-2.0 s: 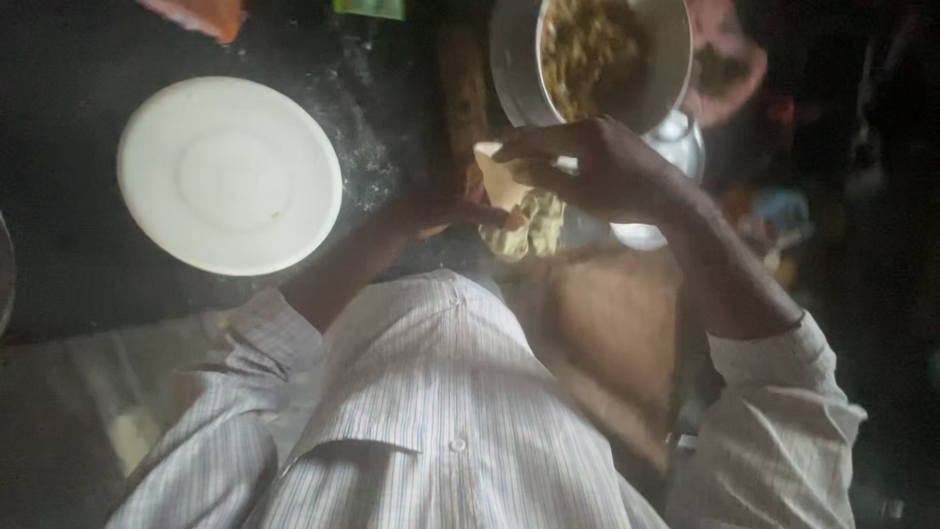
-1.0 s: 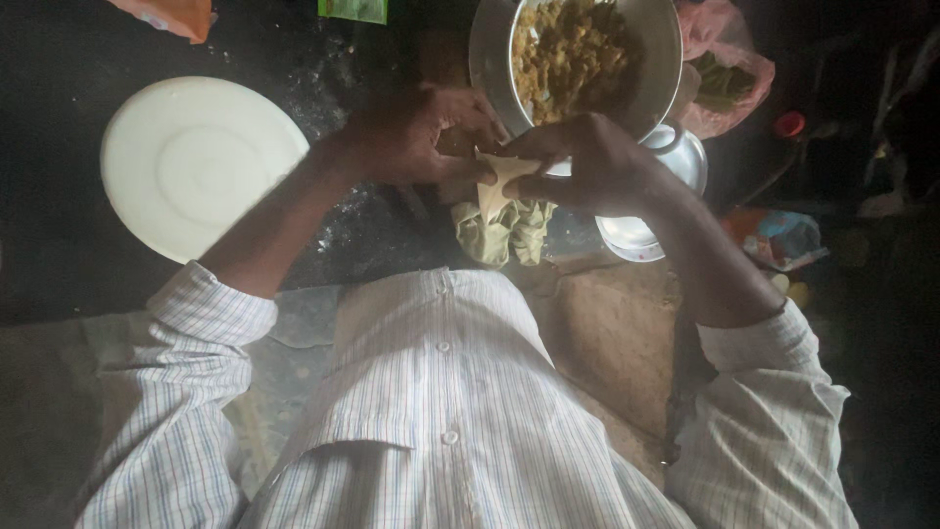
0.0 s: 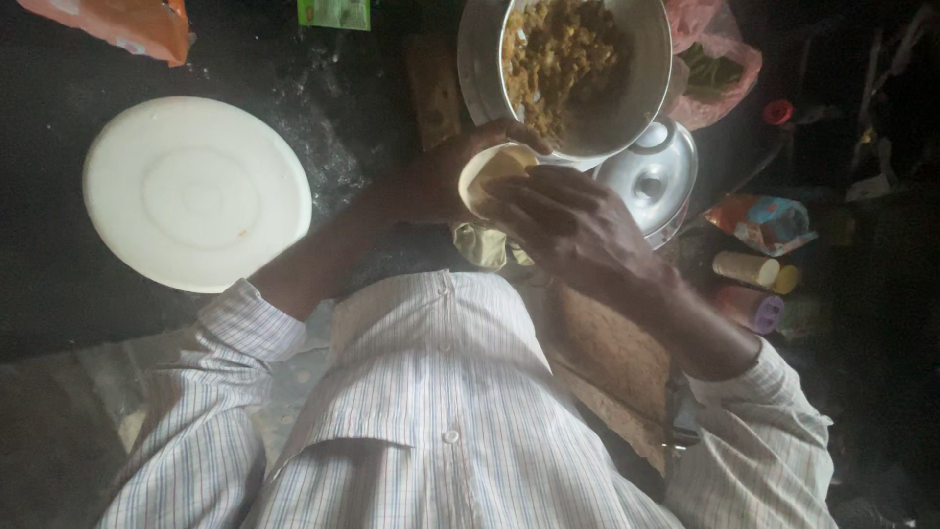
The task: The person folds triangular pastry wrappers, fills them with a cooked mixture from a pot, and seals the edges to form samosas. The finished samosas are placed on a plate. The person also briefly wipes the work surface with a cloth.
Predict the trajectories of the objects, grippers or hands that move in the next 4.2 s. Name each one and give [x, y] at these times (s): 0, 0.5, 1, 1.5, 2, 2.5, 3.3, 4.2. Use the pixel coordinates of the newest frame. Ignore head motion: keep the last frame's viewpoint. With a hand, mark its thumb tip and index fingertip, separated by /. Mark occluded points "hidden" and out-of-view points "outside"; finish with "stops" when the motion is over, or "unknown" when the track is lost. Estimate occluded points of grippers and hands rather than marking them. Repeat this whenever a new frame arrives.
pale dough samosa wrapper: [491, 176] [503, 185] [498, 198] [495, 182] [512, 189] [516, 171] [475, 140] [474, 143]
left hand: [517, 224]/[543, 154] [520, 245]/[554, 159] [497, 252]/[526, 138] [495, 245]/[525, 172] [532, 242]/[562, 171] [533, 229]/[571, 147] [504, 200]/[532, 88] [501, 202]/[525, 89]
right hand: [507, 220]/[480, 202] [503, 227]/[493, 206] [508, 179]/[504, 174] [505, 210]/[492, 190] [517, 255]/[489, 221] [484, 276]/[470, 217] [599, 82]/[604, 83] [610, 102]/[605, 107]

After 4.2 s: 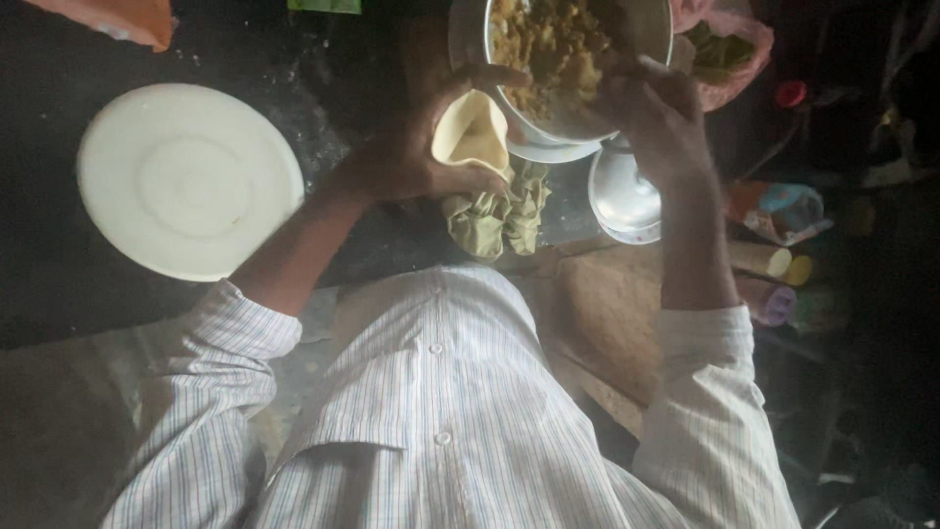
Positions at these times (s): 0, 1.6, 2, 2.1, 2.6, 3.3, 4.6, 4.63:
pale dough samosa wrapper: [472, 137] [360, 133] [350, 109] [364, 110] [403, 118] [406, 170] [414, 165] [415, 165]
left hand: [500, 195]/[522, 81] [398, 171]/[377, 65] [385, 155]/[359, 28] [401, 159]/[394, 41] [421, 185]/[447, 70] [403, 160]/[439, 99] [421, 131]/[433, 75] [420, 131]/[434, 77]
right hand: [614, 92]/[609, 98] outside outside outside [431, 180]/[424, 162] [410, 210]/[420, 179] [429, 181]/[429, 167] [430, 182]/[431, 168]

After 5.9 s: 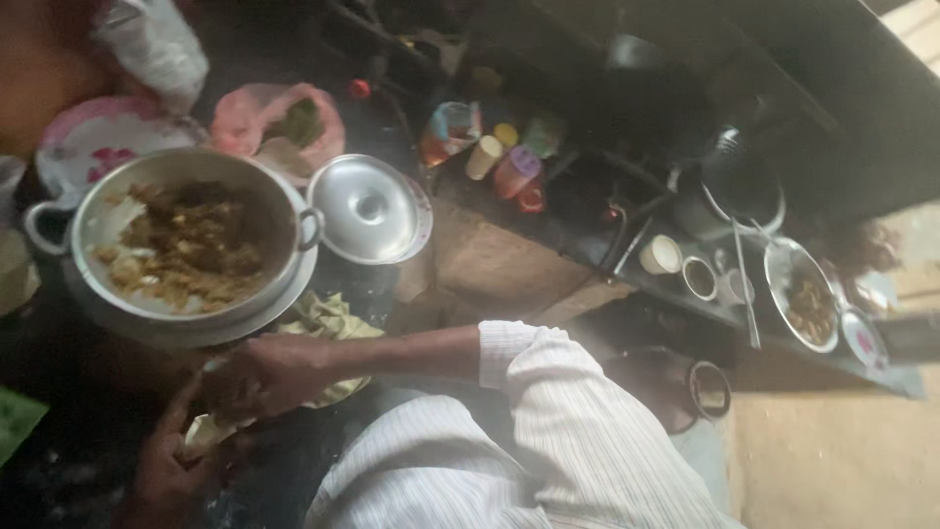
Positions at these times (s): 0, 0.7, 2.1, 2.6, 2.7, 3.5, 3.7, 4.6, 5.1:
pale dough samosa wrapper: [207, 433] [247, 357] [245, 405] [249, 416] [244, 410] [255, 392] [233, 394] [196, 421] [148, 419]
left hand: [239, 435]/[206, 377] [231, 384]/[204, 345] [240, 415]/[230, 393] [234, 397]/[212, 377] [212, 397]/[196, 368] [223, 433]/[208, 376] [277, 430]/[249, 368] [264, 410]/[204, 361] [221, 394]/[139, 354]
right hand: [224, 423]/[210, 413] [256, 338]/[248, 337] [261, 395]/[229, 375] [261, 404]/[254, 392] [251, 397]/[244, 396] [271, 393]/[256, 384] [264, 391]/[242, 384] [236, 444]/[196, 456] [222, 471]/[148, 481]

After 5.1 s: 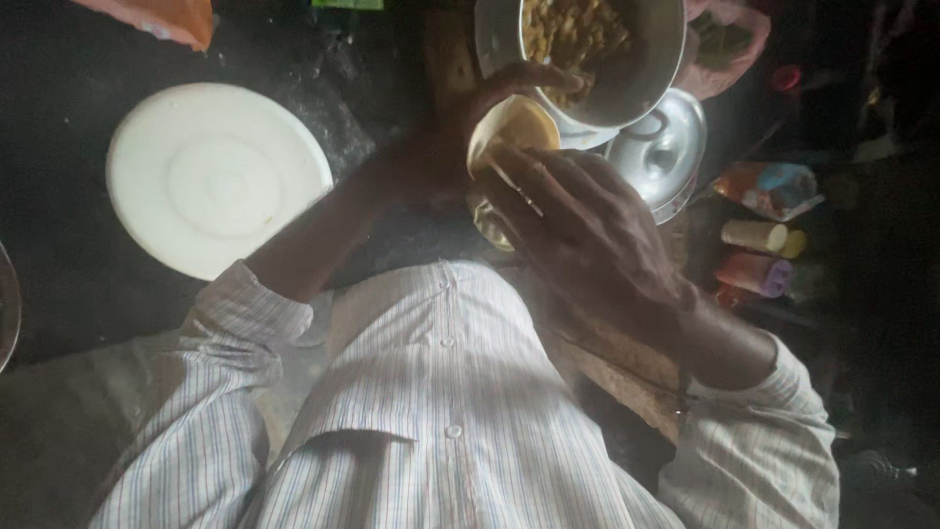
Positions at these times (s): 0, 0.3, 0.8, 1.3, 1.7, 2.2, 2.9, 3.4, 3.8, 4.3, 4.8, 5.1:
pale dough samosa wrapper: [513, 135] [521, 121] [511, 122] [516, 124] [518, 120] [524, 136] [524, 144] [514, 152] stops
left hand: [539, 179]/[561, 91] [554, 169]/[578, 62] [555, 176]/[584, 72] [548, 180]/[572, 53] [543, 177]/[572, 22] [557, 184]/[568, 23] [549, 189]/[559, 36] [541, 198]/[557, 60] [532, 202]/[553, 53] [541, 195]/[564, 55] [545, 197]/[560, 54] [537, 197]/[553, 51]
right hand: [494, 224]/[481, 173] [493, 216]/[507, 162] [478, 216]/[497, 160] [518, 177]/[514, 161] [561, 152]/[575, 129] [571, 103]/[575, 93] [588, 100]/[582, 88] [529, 154]/[514, 162] [547, 154]/[518, 159] [589, 131]/[579, 133] [543, 130]/[556, 114] [559, 119]/[554, 115]

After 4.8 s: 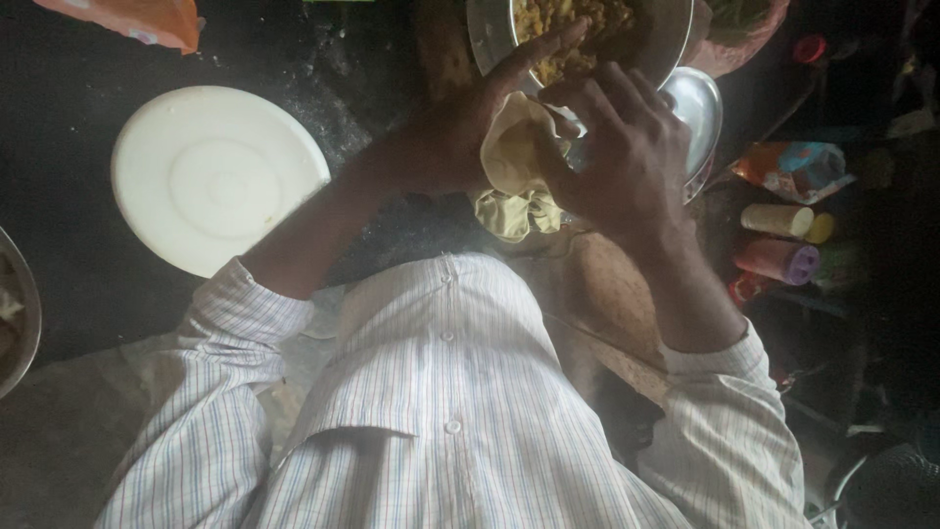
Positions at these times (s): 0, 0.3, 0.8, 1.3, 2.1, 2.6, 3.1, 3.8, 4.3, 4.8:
pale dough samosa wrapper: [517, 144] [515, 142] [515, 143] [512, 148] [514, 149] [519, 155] [518, 163] [527, 152] [526, 162] [524, 162]
left hand: [547, 186]/[557, 37] [539, 186]/[549, 34] [539, 191]/[549, 43] [534, 199]/[552, 56] [537, 202]/[549, 31] [540, 209]/[533, 14] [533, 215]/[531, 32] [540, 220]/[535, 41] [530, 227]/[548, 51] [534, 222]/[548, 39]
right hand: [542, 117]/[555, 100] [558, 105]/[553, 101] [577, 143]/[542, 136] [548, 176]/[544, 160] [544, 142]/[535, 133] [541, 130]/[542, 95] [524, 140]/[535, 112] [567, 123]/[570, 88] [564, 186]/[560, 170] [547, 201]/[545, 172]

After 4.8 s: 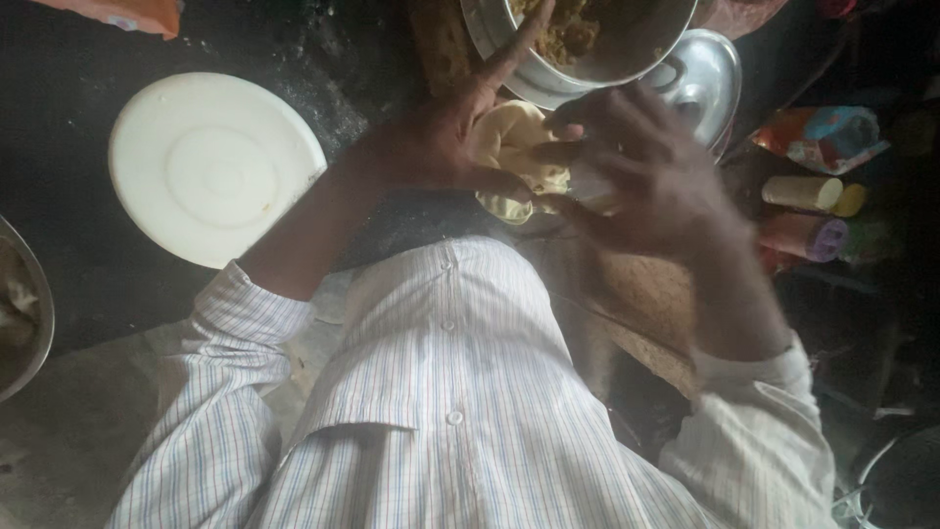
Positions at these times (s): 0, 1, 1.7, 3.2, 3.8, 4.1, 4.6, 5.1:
pale dough samosa wrapper: [515, 144] [500, 123] [484, 143] [438, 192] [445, 194] [463, 175] [471, 163] [474, 157]
left hand: [528, 207]/[533, 8] [492, 181]/[495, 30] [469, 163]/[452, 107] [426, 195]/[427, 161] [429, 193]/[445, 145] [438, 179]/[439, 158] [464, 177]/[467, 100] [498, 202]/[512, 148]
right hand: [542, 183]/[538, 153] [527, 132]/[540, 108] [498, 149]/[500, 112] [452, 179]/[436, 181] [454, 204]/[446, 187] [473, 187]/[463, 154] [478, 185]/[476, 155] [494, 205]/[477, 197]

